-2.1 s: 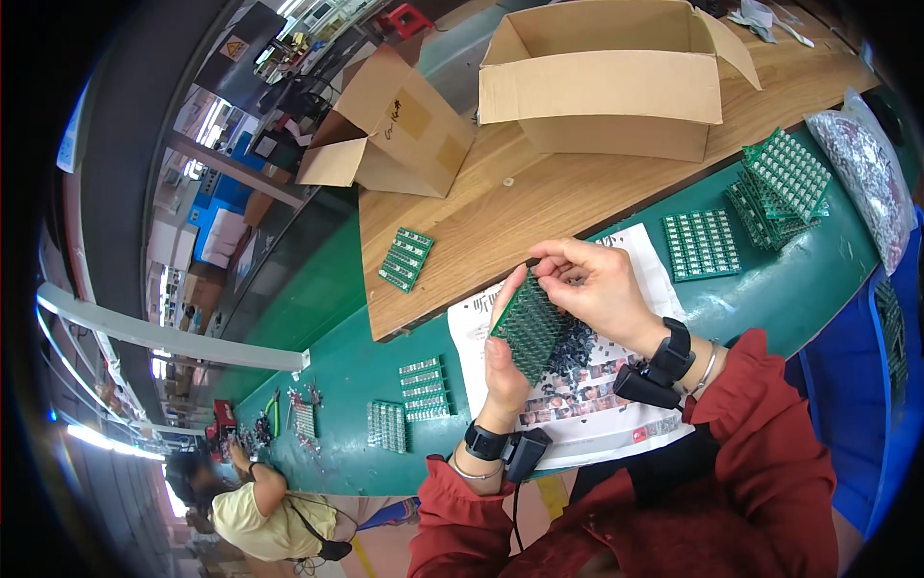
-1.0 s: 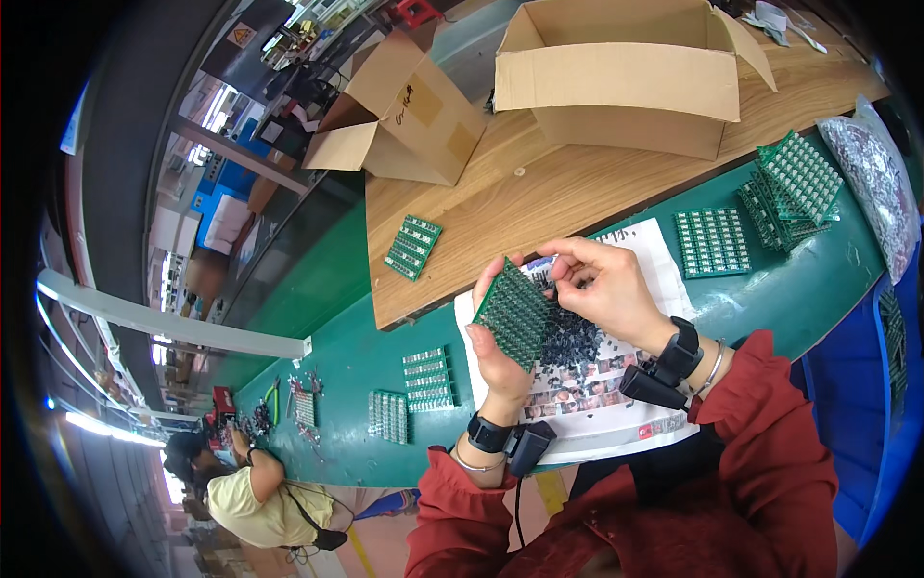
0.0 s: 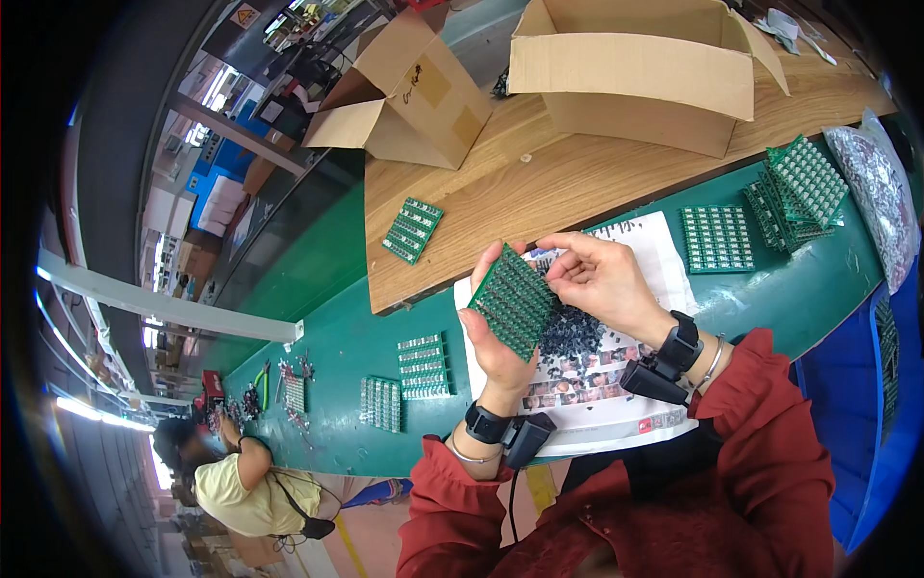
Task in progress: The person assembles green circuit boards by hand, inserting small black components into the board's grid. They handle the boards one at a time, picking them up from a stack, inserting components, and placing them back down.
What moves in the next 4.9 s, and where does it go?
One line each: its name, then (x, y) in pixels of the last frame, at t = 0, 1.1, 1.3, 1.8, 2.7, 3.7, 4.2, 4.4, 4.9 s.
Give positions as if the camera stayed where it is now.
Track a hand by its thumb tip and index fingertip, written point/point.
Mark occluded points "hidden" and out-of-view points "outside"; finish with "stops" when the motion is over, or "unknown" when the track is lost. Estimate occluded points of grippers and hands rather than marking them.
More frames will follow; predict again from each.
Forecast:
green circuit board: (513, 302) (507, 301) (508, 301) (519, 305) (531, 307) (545, 307) (540, 306) (538, 305) (532, 303)
left hand: (451, 311)/(495, 244) (452, 314)/(491, 243) (458, 320)/(492, 243) (477, 324)/(509, 245) (498, 327)/(523, 246) (532, 333)/(535, 245) (514, 327)/(529, 243) unknown
right hand: (556, 282)/(541, 245) (554, 288)/(540, 249) (552, 288)/(538, 253) (555, 283)/(539, 243) (555, 271)/(547, 222) (561, 264)/(554, 220) (560, 267)/(549, 214) (558, 267)/(547, 216) (553, 275)/(541, 231)

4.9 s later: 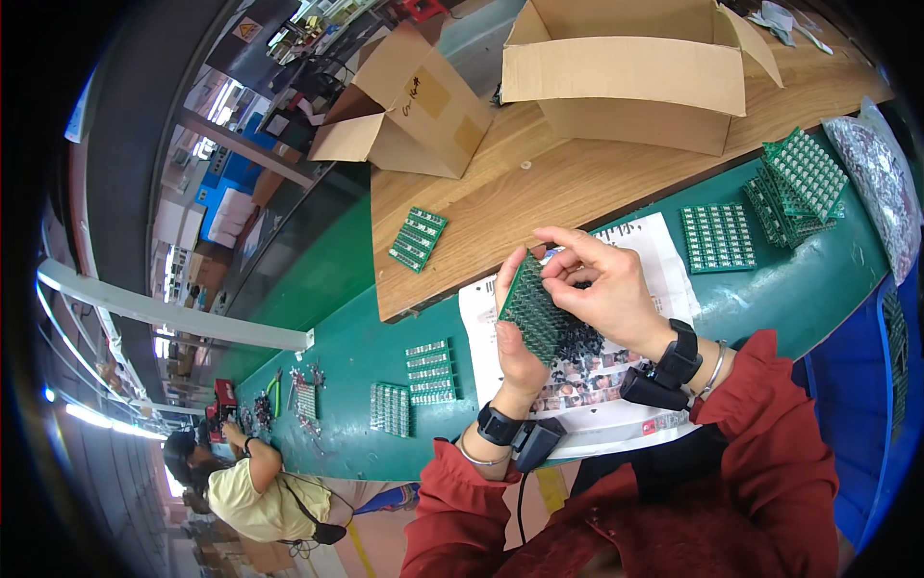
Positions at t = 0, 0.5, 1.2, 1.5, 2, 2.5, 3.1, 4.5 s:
green circuit board: (533, 308) (535, 308) (535, 310) (522, 305) (519, 306) (510, 307) (505, 307) (518, 308)
left hand: (496, 327)/(521, 249) (493, 326)/(521, 249) (497, 324)/(526, 249) (473, 319)/(509, 248) (471, 321)/(503, 249) (462, 323)/(495, 250) (453, 319)/(481, 253) (476, 327)/(501, 254)
right hand: (553, 280)/(540, 237) (554, 280)/(541, 236) (552, 282)/(538, 233) (552, 285)/(538, 240) (552, 292)/(535, 255) (550, 300)/(532, 264) stops

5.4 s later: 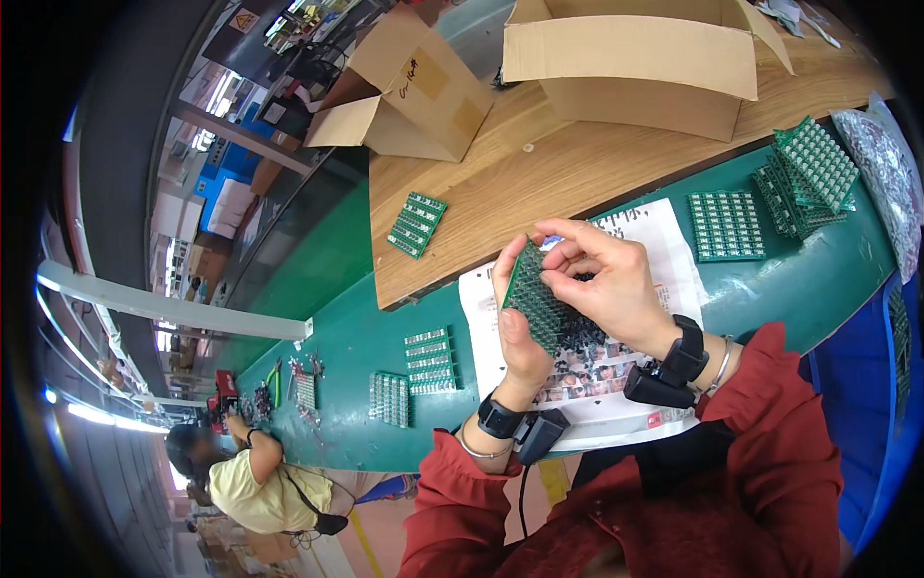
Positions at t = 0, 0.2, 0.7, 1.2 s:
left hand: (504, 314)/(520, 239) (517, 316)/(522, 240) (508, 309)/(508, 240) (526, 314)/(526, 239)

